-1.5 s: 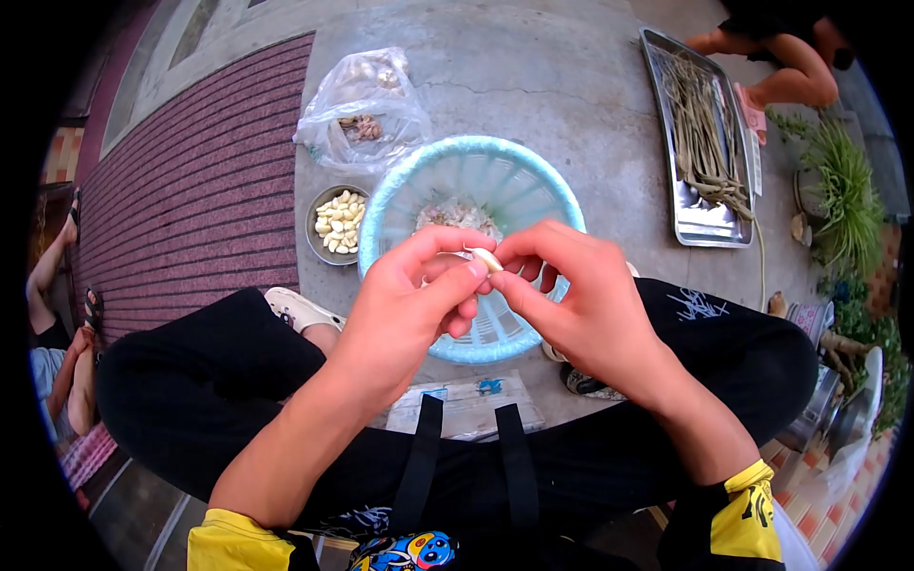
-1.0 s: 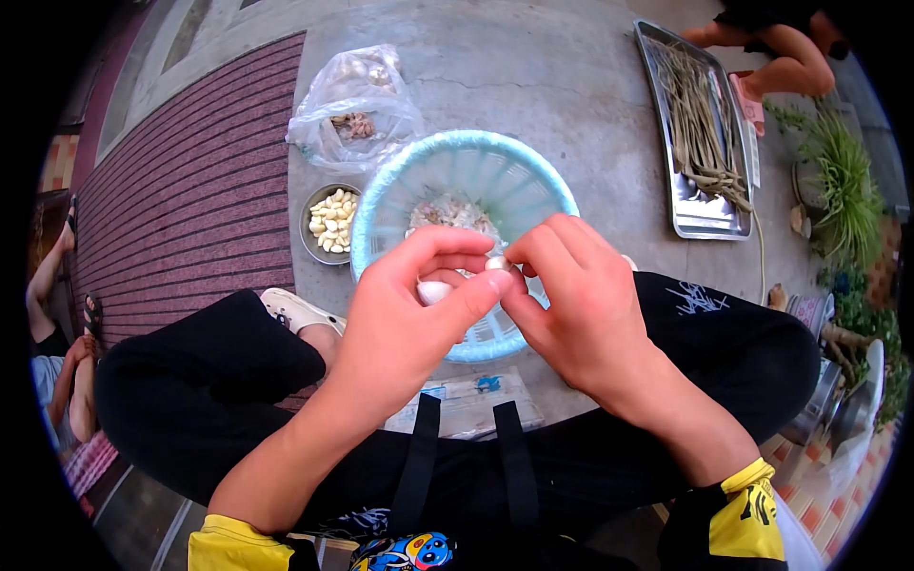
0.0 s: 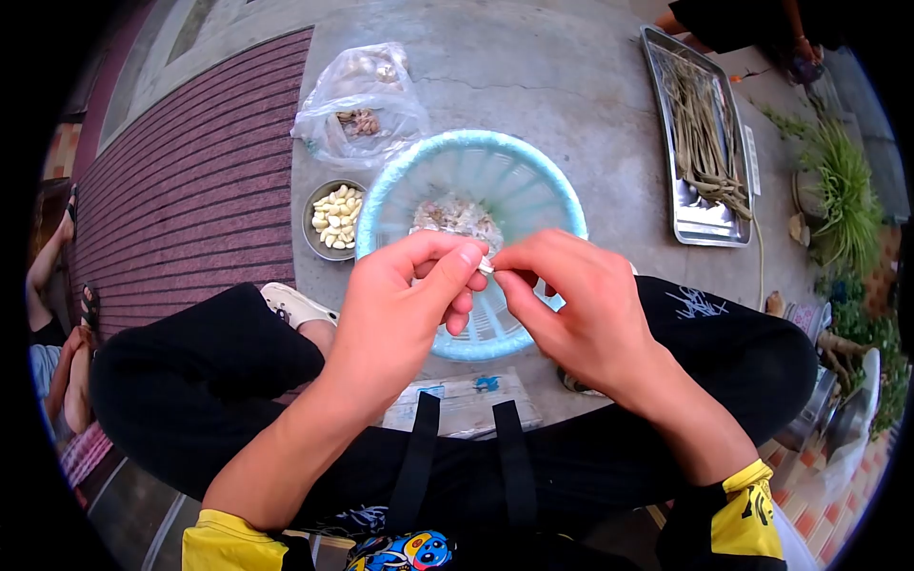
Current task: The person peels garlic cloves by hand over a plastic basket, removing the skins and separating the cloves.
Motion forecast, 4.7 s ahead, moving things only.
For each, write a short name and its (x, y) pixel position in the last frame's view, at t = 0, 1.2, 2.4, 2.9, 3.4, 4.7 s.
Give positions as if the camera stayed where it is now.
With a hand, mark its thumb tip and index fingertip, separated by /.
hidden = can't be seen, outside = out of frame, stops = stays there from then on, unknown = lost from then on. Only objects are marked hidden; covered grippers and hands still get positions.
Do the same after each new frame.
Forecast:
small garlic clove: (484, 264) (484, 270) (479, 269) (482, 268) (479, 265) (483, 284)
left hand: (466, 248)/(487, 255) (474, 260)/(487, 256) (468, 252)/(494, 248) (467, 251)/(483, 250) (467, 250)/(483, 255) (465, 271)/(480, 271)
right hand: (506, 285)/(509, 270) (509, 283)/(506, 267) (530, 254)/(542, 247) (515, 278)/(513, 266) (510, 271)/(508, 261) (502, 287)/(503, 276)

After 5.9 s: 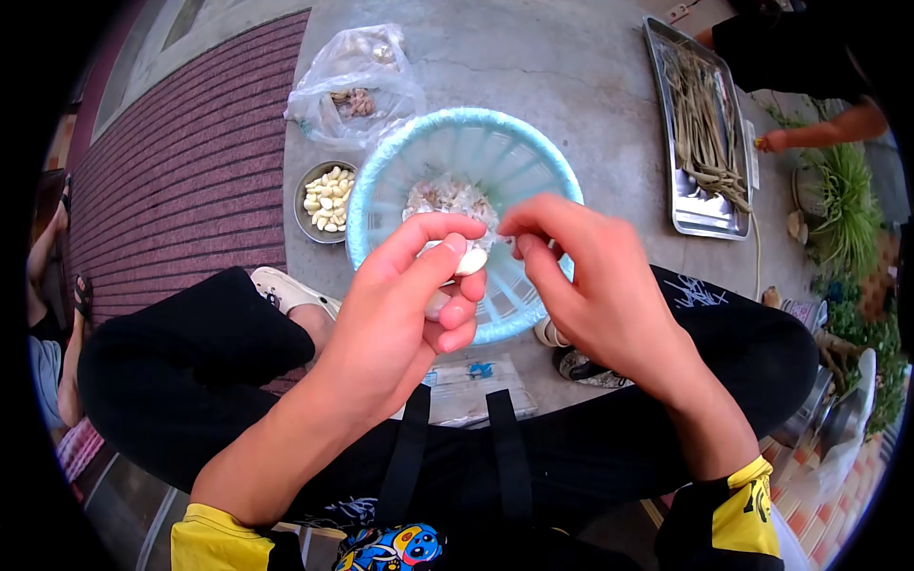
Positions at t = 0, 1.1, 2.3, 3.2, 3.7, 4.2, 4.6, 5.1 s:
small garlic clove: (470, 261) (484, 285) hidden (499, 243) (475, 227) (495, 246) (467, 233) (474, 245)
left hand: (455, 238)/(484, 229) (483, 296)/(484, 282) (497, 290)/(487, 272) (485, 248)/(488, 246) (457, 237)/(467, 228) (484, 257)/(490, 254) (454, 238)/(455, 235) (459, 234)/(461, 256)
right hand: (528, 251)/(527, 244) (499, 286)/(503, 278) (507, 290)/(518, 270) (512, 221)/(507, 264) (514, 208)/(513, 229) (508, 218)/(499, 267) (502, 214)/(492, 253) (486, 246)/(480, 241)

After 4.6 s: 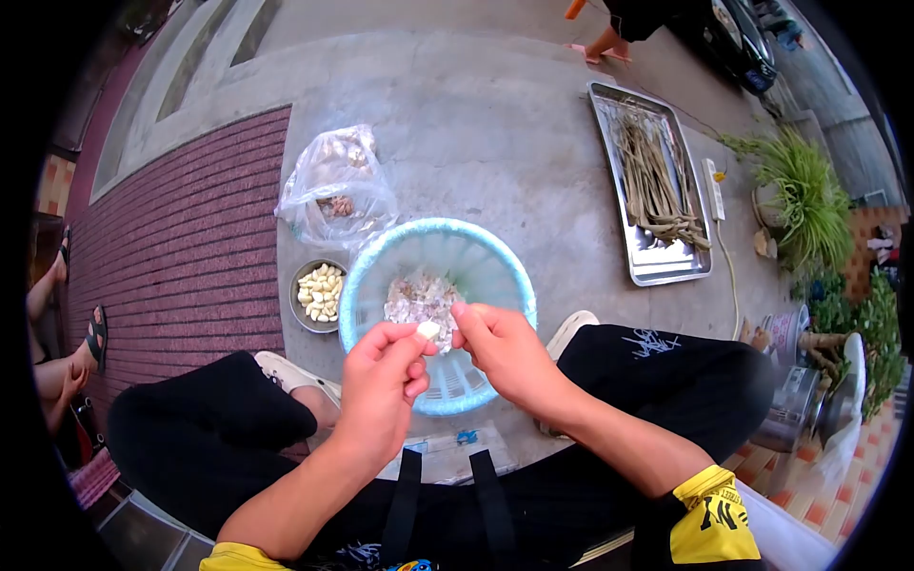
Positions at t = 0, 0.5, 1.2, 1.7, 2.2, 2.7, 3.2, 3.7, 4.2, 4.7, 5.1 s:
small garlic clove: (428, 330) (434, 338) (444, 338) (441, 338) (445, 338) (439, 331) (439, 342) stops
left hand: (419, 334)/(420, 331) (422, 331)/(426, 347) (413, 325)/(422, 345) (411, 332)/(417, 345) (440, 339)/(441, 340) (424, 341)/(427, 335) (424, 343)/(424, 336) (421, 339)/(426, 328) (418, 332)/(428, 323) stops
right hand: (455, 312)/(452, 340) (443, 339)/(440, 334) (449, 345)/(455, 334) (441, 346)/(451, 340) (457, 346)/(458, 335) (447, 344)/(442, 321) (462, 327)/(464, 328) (449, 349)/(437, 328) (449, 351)/(449, 336) (443, 349)/(448, 334) (451, 341)/(457, 330)

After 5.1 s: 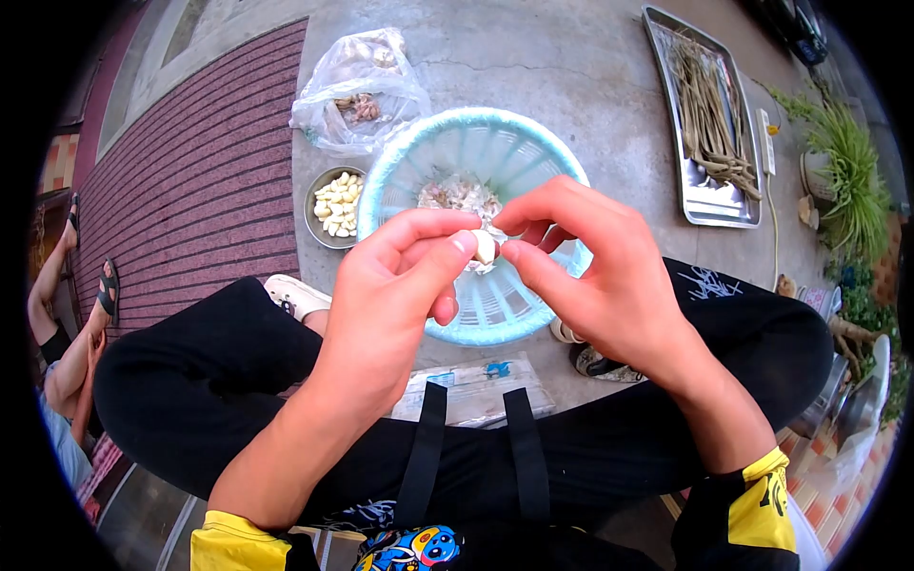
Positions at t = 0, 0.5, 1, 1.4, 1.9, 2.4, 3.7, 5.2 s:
small garlic clove: (483, 247) (474, 243) (479, 270) hidden hidden hidden hidden hidden
plump garlic clove: hidden (424, 299) (439, 287) (451, 277) (467, 265) (471, 252) (494, 287) (465, 241)
left hand: (468, 234)/(476, 224) (455, 223)/(469, 230) (483, 273)/(484, 268) (317, 219)/(319, 215) (459, 251)/(477, 197) (465, 245)/(483, 231) (499, 299)/(509, 277) (437, 229)/(478, 215)
right hand: (511, 250)/(520, 235) (518, 240)/(531, 240) (484, 239)/(496, 265) (453, 285)/(476, 297) (468, 295)/(467, 253) (501, 275)/(498, 243) (521, 298)/(507, 331) (527, 261)/(533, 240)

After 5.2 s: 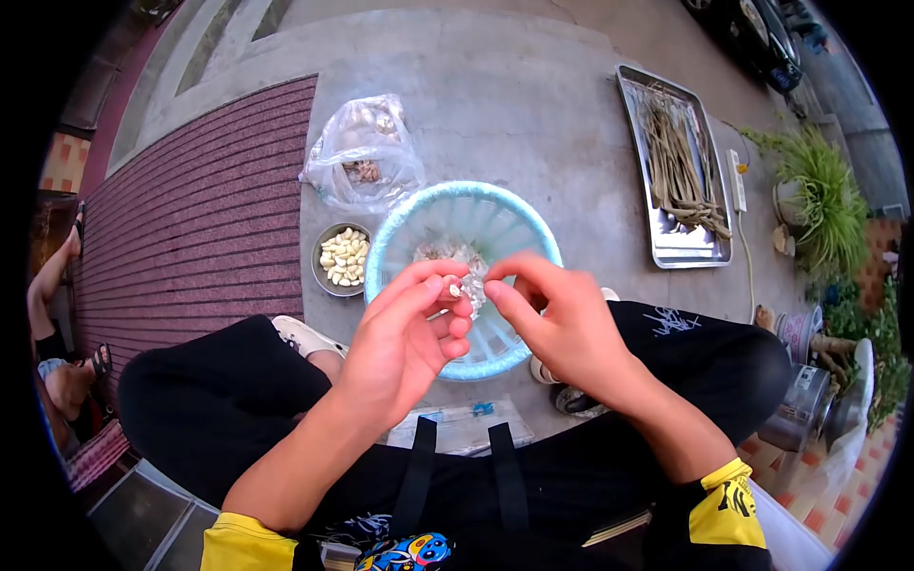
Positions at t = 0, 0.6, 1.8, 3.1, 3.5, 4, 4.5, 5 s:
plump garlic clove: (451, 288) (465, 290) (467, 318) (476, 308) (473, 305) (476, 307) (470, 302) (470, 301)
left hand: (432, 279)/(460, 271) (461, 286)/(478, 283) (450, 278)/(480, 311) (465, 298)/(483, 293) (466, 295)/(478, 289) (462, 295)/(486, 283) (446, 292)/(474, 276) (470, 309)/(470, 282)
right hand: (495, 303)/(501, 288) (500, 306)/(492, 287) (488, 316)/(487, 308) (493, 306)/(500, 296) (498, 314)/(499, 308) (507, 306)/(512, 304) (497, 313)/(502, 300) (498, 313)/(495, 305)

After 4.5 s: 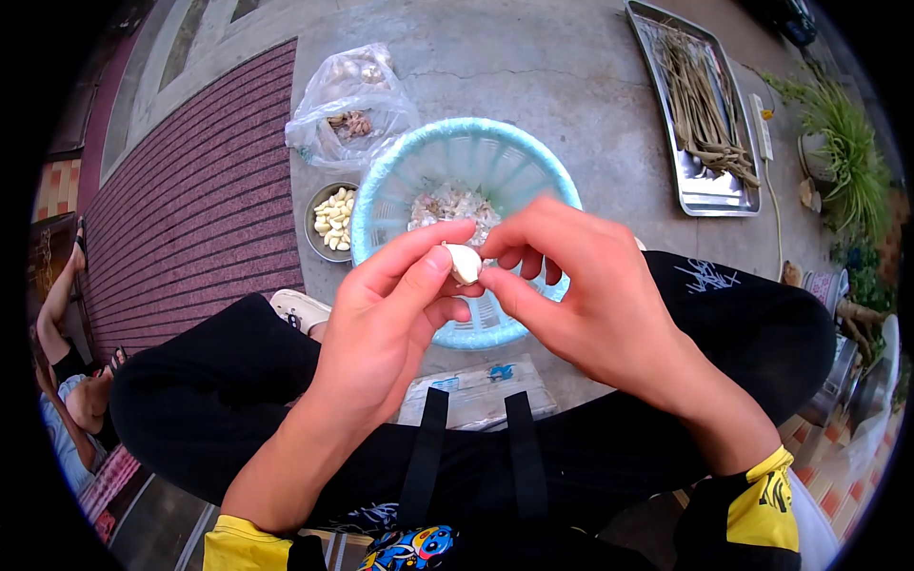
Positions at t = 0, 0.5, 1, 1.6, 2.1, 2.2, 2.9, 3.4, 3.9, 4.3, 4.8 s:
plump garlic clove: (463, 264) (463, 262) (465, 263) (477, 271) (471, 261) (480, 269) (472, 264) (472, 270) (484, 269) (467, 268) (471, 271)
left hand: (431, 253)/(468, 229) (462, 273)/(463, 238) (454, 268)/(463, 239) (466, 277)/(475, 252) (465, 270)/(463, 245) (474, 280)/(472, 255) (448, 270)/(461, 242) (462, 273)/(461, 248) (456, 273)/(474, 249) (448, 271)/(463, 244) (475, 291)/(474, 242)
right hand: (499, 277)/(506, 260) (501, 277)/(497, 266) (519, 255)/(522, 245) (520, 256)/(529, 247) (507, 267)/(498, 256) (507, 261)/(499, 250) (499, 280)/(511, 261) (505, 280)/(508, 273) (526, 253)/(541, 248) (534, 252)/(542, 242) (506, 280)/(510, 269)

